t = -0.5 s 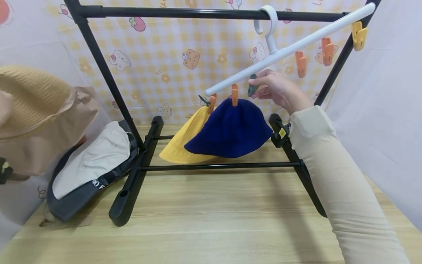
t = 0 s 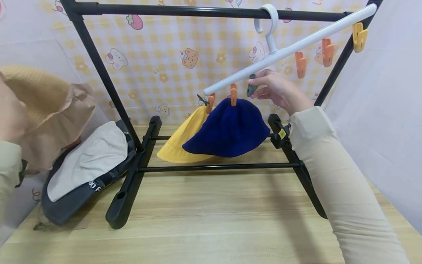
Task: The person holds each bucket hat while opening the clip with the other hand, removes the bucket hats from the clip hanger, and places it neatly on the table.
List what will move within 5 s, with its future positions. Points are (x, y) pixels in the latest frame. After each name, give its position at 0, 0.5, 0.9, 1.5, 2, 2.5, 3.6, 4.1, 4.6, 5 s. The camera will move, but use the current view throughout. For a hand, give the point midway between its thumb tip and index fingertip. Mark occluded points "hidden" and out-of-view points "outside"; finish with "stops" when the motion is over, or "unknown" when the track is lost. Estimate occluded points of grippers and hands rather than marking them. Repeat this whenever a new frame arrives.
straw hat with beige brim: hidden (79, 142) (83, 144) (79, 143) (79, 149) (79, 152) stops
navy blue bucket hat: (229, 130) (229, 130) (229, 130) (229, 130) (229, 130) (229, 130) (240, 135) stops
right hand: (249, 79) (249, 78) (249, 79) (249, 79) (249, 79) (249, 79) (248, 99) (242, 93) (240, 82) (231, 88)

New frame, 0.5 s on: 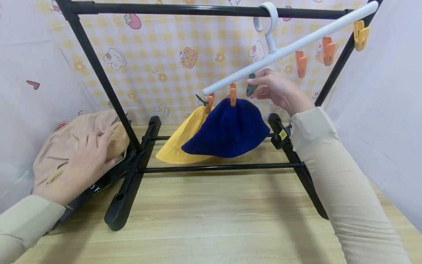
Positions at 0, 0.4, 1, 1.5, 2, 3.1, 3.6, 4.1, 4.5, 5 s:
straw hat with beige brim: (76, 144) (81, 145) (77, 144) (76, 150) (76, 154) stops
navy blue bucket hat: (228, 130) (228, 130) (228, 130) (228, 130) (228, 130) (240, 136) stops
left hand: (104, 144) (84, 159) (98, 159) (126, 156) (194, 117) (230, 105) stops
right hand: (248, 78) (248, 78) (248, 78) (248, 79) (248, 78) (248, 99) (242, 93) (240, 82) (230, 88) (229, 91)

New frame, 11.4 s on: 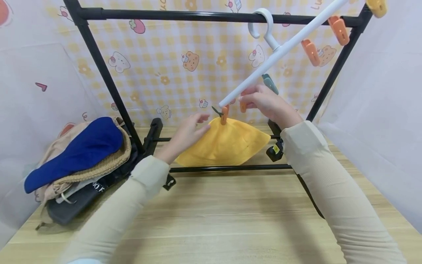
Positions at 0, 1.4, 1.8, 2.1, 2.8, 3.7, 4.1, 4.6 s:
yellow bucket hat: (225, 144) (217, 147) (218, 146) (219, 146) (221, 147) (223, 147) (221, 149) (209, 148)
white clip hanger: (279, 53) (270, 52) (269, 52) (269, 50) (271, 49) stops
left hand: (207, 120) (208, 120) (209, 122) (211, 124) (216, 125) (218, 127) (214, 133) (197, 127)
right hand: (235, 99) (211, 109) (212, 109) (214, 111) (218, 112) (224, 112) (224, 110) (226, 114)

